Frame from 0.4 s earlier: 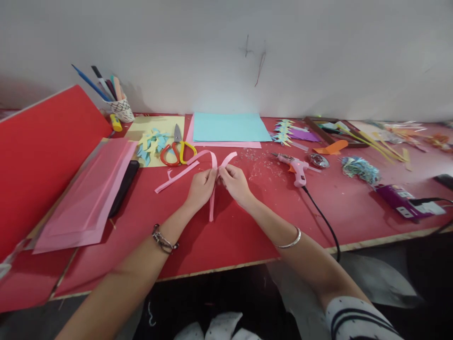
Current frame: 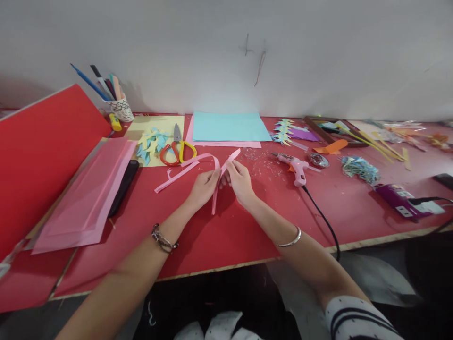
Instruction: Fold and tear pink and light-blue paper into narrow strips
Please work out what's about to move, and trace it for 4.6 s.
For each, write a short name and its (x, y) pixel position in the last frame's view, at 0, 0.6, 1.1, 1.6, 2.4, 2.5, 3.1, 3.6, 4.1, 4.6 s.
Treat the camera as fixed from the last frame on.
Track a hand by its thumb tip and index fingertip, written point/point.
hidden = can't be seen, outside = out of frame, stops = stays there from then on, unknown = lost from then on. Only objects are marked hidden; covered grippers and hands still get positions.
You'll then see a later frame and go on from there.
pink paper strip: (211, 156) (206, 151) (199, 148) (193, 147) (197, 150) (194, 147) (198, 149) (196, 144) (226, 156) (222, 165)
pink paper strip: (229, 161) (232, 156) (236, 152) (234, 145) (232, 150) (233, 149) (226, 146) (235, 142) (231, 157) (226, 172)
left hand: (220, 168)/(221, 184) (221, 167)/(221, 184) (217, 164)/(213, 184) (214, 167)/(210, 183) (214, 167)/(210, 183) (214, 166)/(209, 182) (216, 169)/(215, 182) (205, 161)/(207, 174) (231, 180)/(226, 190) (208, 172)/(204, 179)
right hand: (225, 163)/(229, 175) (225, 163)/(229, 176) (226, 163)/(230, 175) (223, 167)/(228, 178) (223, 165)/(229, 177) (222, 165)/(228, 177) (221, 167)/(225, 179) (229, 162)/(232, 174) (228, 166)/(223, 159) (236, 161)/(236, 160)

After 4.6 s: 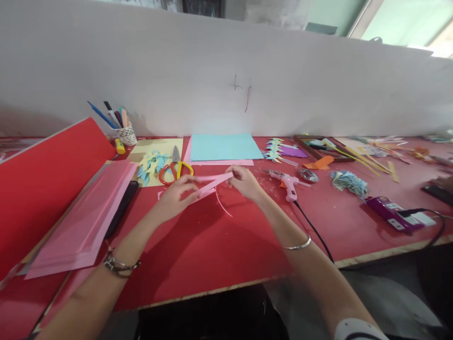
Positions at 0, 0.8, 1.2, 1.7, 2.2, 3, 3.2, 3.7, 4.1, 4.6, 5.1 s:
pink paper strip: (215, 183) (214, 209) (209, 217) (211, 209) (212, 201) (215, 201) (216, 204) (213, 202) (213, 203) (213, 203) (213, 198)
left hand: (201, 191)/(198, 197) (204, 210)/(199, 219) (200, 212)/(204, 223) (204, 203)/(215, 197) (208, 203)/(213, 203) (207, 200)/(208, 206) (208, 202)/(209, 207) (210, 205)/(213, 205) (210, 204)/(211, 209) (209, 204)/(213, 209) (203, 199)/(206, 204)
right hand: (228, 179)/(227, 178) (219, 210)/(218, 209) (211, 217)/(215, 224) (217, 210)/(219, 219) (219, 204)/(230, 212) (217, 203)/(223, 205) (213, 206)/(213, 200) (213, 202)/(216, 211) (213, 203)/(217, 211) (213, 203)/(215, 210) (218, 198)/(221, 204)

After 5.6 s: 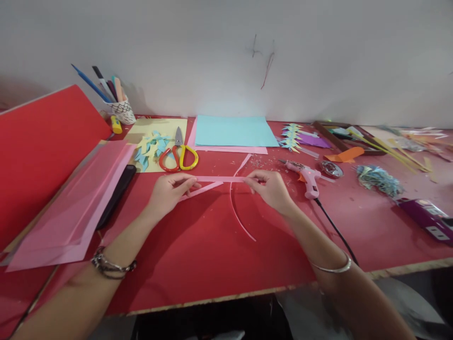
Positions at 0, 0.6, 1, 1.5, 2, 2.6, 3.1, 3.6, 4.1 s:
pink paper strip: (219, 178) (219, 174) (214, 165) (193, 163) stops
pink paper strip: (231, 191) (231, 191) (231, 191) (234, 193) (246, 194) (247, 189) (226, 195) (225, 194) (220, 204)
left hand: (197, 179)/(198, 185) (191, 174)/(194, 180) (184, 171)/(188, 178) (178, 169)/(179, 168) (220, 212)/(226, 183) (210, 189)/(206, 199) (215, 192)/(217, 191) (215, 198)/(214, 210) (221, 209)/(217, 217)
right hand: (243, 179)/(247, 188) (252, 172)/(253, 183) (253, 171)/(254, 184) (236, 192)/(233, 195) (248, 182)/(250, 195) (248, 180)/(252, 188) (233, 188)/(240, 198) (235, 187)/(243, 196) (221, 208)/(227, 217)

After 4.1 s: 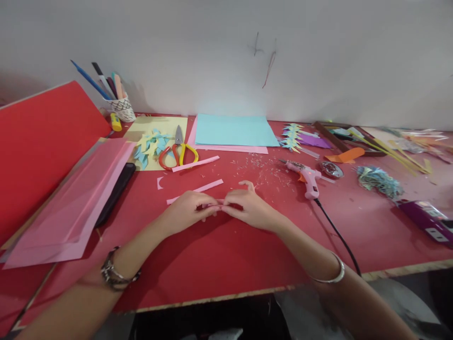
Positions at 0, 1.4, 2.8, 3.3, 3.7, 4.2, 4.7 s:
pink paper strip: (220, 203) (221, 199) (221, 201) (225, 197) (222, 192) (216, 182) (216, 175)
left hand: (221, 208)/(217, 216) (214, 196)/(218, 207) (216, 199)/(218, 203) (211, 191)/(212, 198) (202, 184)/(203, 191) (188, 174)/(190, 180) (187, 172)/(189, 178)
right hand: (221, 208)/(227, 216) (228, 201)/(236, 211) (223, 203)/(232, 211) (225, 205)/(223, 197) (229, 201)/(225, 200) (235, 192)/(233, 201) (244, 173)/(244, 183)

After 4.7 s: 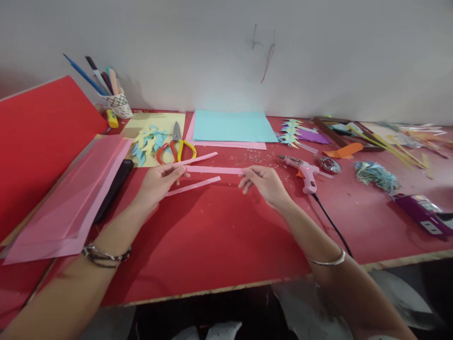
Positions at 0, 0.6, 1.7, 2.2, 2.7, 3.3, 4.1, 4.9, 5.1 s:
pink paper strip: (214, 170) (214, 171) (209, 190) (203, 185) (202, 185) (203, 183) hidden (168, 173) (168, 173)
pink paper strip: (193, 186) (193, 186) (193, 186) (202, 180) (202, 180) (202, 177) hidden (166, 170) (166, 170)
light-blue paper sheet: (232, 126) (232, 126) (232, 126) (232, 126) (232, 124) (232, 123) (225, 182) (225, 217) (225, 233)
left hand: (184, 168)/(187, 174) (184, 167)/(186, 175) (205, 190)/(205, 192) (197, 190)/(197, 188) (195, 190)/(197, 190) (195, 189)/(199, 187) (170, 171)/(175, 171) (174, 261)/(200, 255) (169, 260)/(193, 252)
right hand: (241, 168)/(241, 179) (245, 172)/(252, 185) (234, 177)/(236, 188) (224, 152)/(223, 153) (203, 142)/(207, 133) (212, 129)/(209, 134) (229, 224)/(215, 225) (245, 246)/(249, 258) (249, 239)/(257, 251)

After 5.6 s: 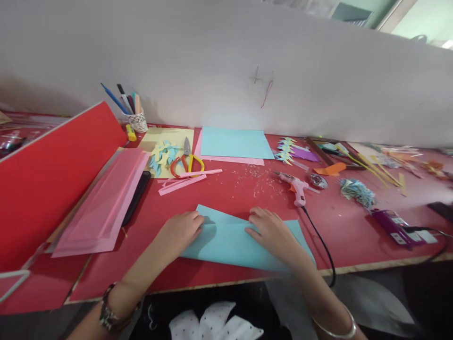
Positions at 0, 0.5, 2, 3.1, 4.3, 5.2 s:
light-blue paper sheet: (234, 244) (237, 248) (233, 225) (217, 211) (232, 216) (232, 222)
left hand: (199, 227)/(200, 229) (216, 234)/(220, 216) (210, 243)/(212, 235) (196, 207)/(195, 207) (198, 205)/(192, 217) (199, 207)/(200, 224)
right hand: (248, 229)/(249, 230) (249, 232)/(249, 238) (280, 206)/(282, 202) (223, 195)/(223, 198) (245, 200)/(246, 205) (235, 200)/(238, 211)

